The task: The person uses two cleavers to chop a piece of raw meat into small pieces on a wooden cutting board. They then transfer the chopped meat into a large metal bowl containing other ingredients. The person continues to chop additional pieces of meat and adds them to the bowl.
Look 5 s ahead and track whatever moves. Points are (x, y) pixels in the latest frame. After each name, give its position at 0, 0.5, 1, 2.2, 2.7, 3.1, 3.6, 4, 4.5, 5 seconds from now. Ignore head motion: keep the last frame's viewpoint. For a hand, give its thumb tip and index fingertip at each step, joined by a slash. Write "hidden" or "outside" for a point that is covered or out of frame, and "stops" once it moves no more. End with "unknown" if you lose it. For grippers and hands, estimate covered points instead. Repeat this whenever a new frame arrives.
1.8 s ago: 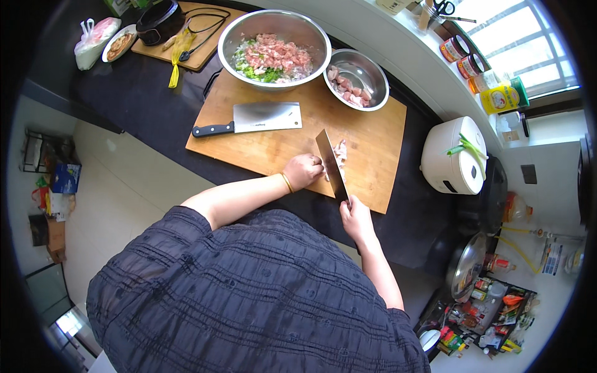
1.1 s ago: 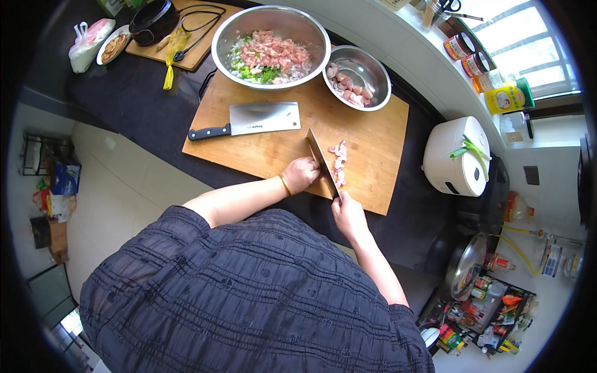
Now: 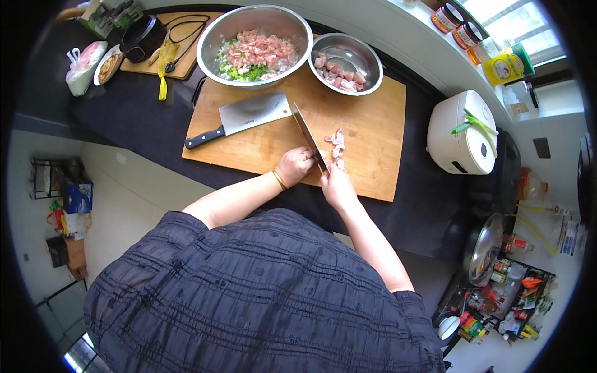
cleaver with brown wooden handle: (311, 142) (312, 130) (329, 154) (369, 162) (369, 165) (372, 165) (376, 163) (372, 161) (370, 159) (343, 156)
small piece of raw meat: (314, 157) (314, 158) (298, 153) hidden hidden hidden hidden hidden hidden hidden
fatty strip of raw meat: hidden hidden hidden hidden (327, 66) (341, 72) (352, 44) (361, 52) (302, 140) (306, 151)
left hand: (315, 164)/(313, 161) (311, 164)/(311, 161) (291, 157)/(292, 152) (334, 115)/(327, 109) (328, 75)/(328, 70) (340, 67)/(335, 64) (358, 39)/(350, 39) (357, 48)/(351, 46) (305, 134)/(302, 120) (300, 152)/(306, 138)
right hand: (327, 173)/(331, 172) (326, 162)/(328, 161) (337, 188)/(339, 190) (367, 193)/(367, 197) (370, 194)/(370, 198) (371, 194)/(370, 197) (372, 191)/(371, 195) (370, 189)/(370, 193) (370, 190)/(371, 193) (346, 192)/(344, 200)

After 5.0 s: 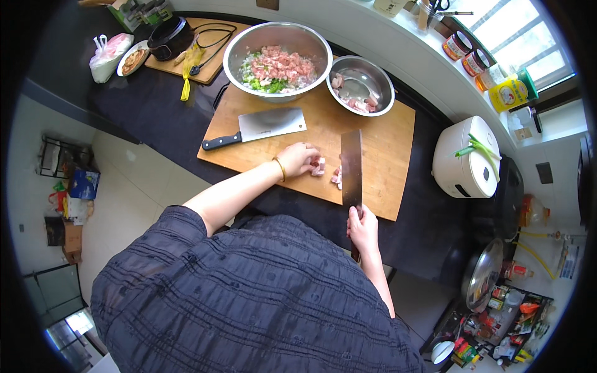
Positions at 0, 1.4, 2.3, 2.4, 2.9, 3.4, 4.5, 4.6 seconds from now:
cleaver with brown wooden handle: (352, 173) (307, 166) (354, 170) (357, 174) (350, 183) (336, 181) (331, 187) (330, 186)
round chunk of raw meat: hidden (274, 159) (301, 132) stops
left hand: (312, 167)/(318, 154) (278, 165)/(275, 164) (304, 142)/(303, 134) (311, 153)/(315, 143) (318, 172)/(315, 164) (319, 178)/(316, 174) stops
right hand: (352, 208)/(349, 216) (316, 198)/(320, 202) (352, 203)/(351, 209) (355, 207)/(354, 214) (352, 217)/(351, 223) (346, 216)/(349, 222) stops

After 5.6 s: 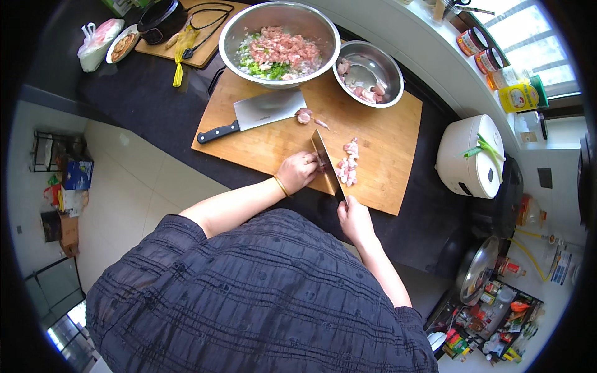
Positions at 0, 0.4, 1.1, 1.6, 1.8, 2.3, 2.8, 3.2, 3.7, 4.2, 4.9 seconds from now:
cleaver with brown wooden handle: (328, 169) (331, 173) (321, 155) (331, 155) (349, 161) (339, 172) (333, 168) (327, 150) (327, 148) (353, 155) (334, 169)
left hand: (317, 171)/(317, 166) (317, 171)/(318, 166) (316, 170)/(317, 165) (318, 168)/(318, 164) (318, 167)/(317, 164) (324, 170)/(321, 167) (322, 172)/(322, 168) (323, 169)/(320, 166) (321, 168)/(320, 164) (308, 160)/(310, 154) (321, 168)/(320, 167)
right hand: (341, 202)/(346, 205) (343, 207)/(348, 210) (333, 187)/(338, 191) (341, 183)/(343, 188) (351, 190)/(351, 198) (352, 204)/(355, 208) (345, 199)/(349, 203) (338, 180)/(341, 179) (339, 181)/(343, 182) (357, 190)/(357, 195) (343, 201)/(347, 205)

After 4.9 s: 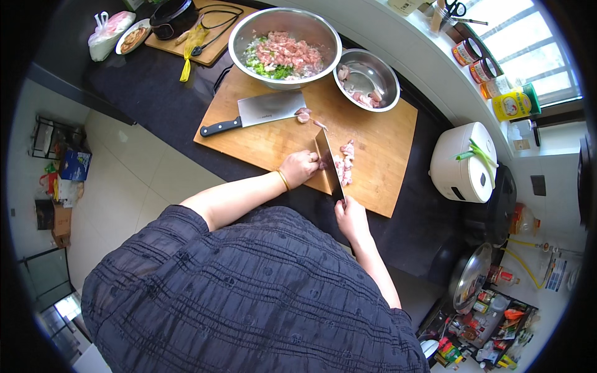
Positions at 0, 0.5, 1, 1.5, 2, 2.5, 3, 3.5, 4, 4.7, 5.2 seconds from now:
cleaver with brown wooden handle: (330, 169) (321, 149) (327, 160) (323, 152) (338, 153) (348, 160) (340, 166) (337, 168) (331, 165) (330, 174) (347, 156)
left hand: (317, 169)/(317, 167) (315, 171)/(317, 166) (314, 173)/(316, 167) (313, 174)/(316, 168) (313, 170)/(315, 165) (327, 161)/(324, 156) (323, 163)/(323, 157) (319, 160)/(319, 156) (319, 161)/(318, 158) (316, 163)/(315, 159) (315, 163)/(317, 160)
right hand: (338, 201)/(342, 205) (333, 183)/(337, 184) (339, 192)/(341, 194) (335, 183)/(338, 183) (341, 183)/(342, 185) (348, 195)/(348, 197) (345, 200)/(347, 206) (343, 202)/(346, 209) (338, 200)/(342, 205) (337, 206)/(341, 211) (345, 186)/(344, 188)

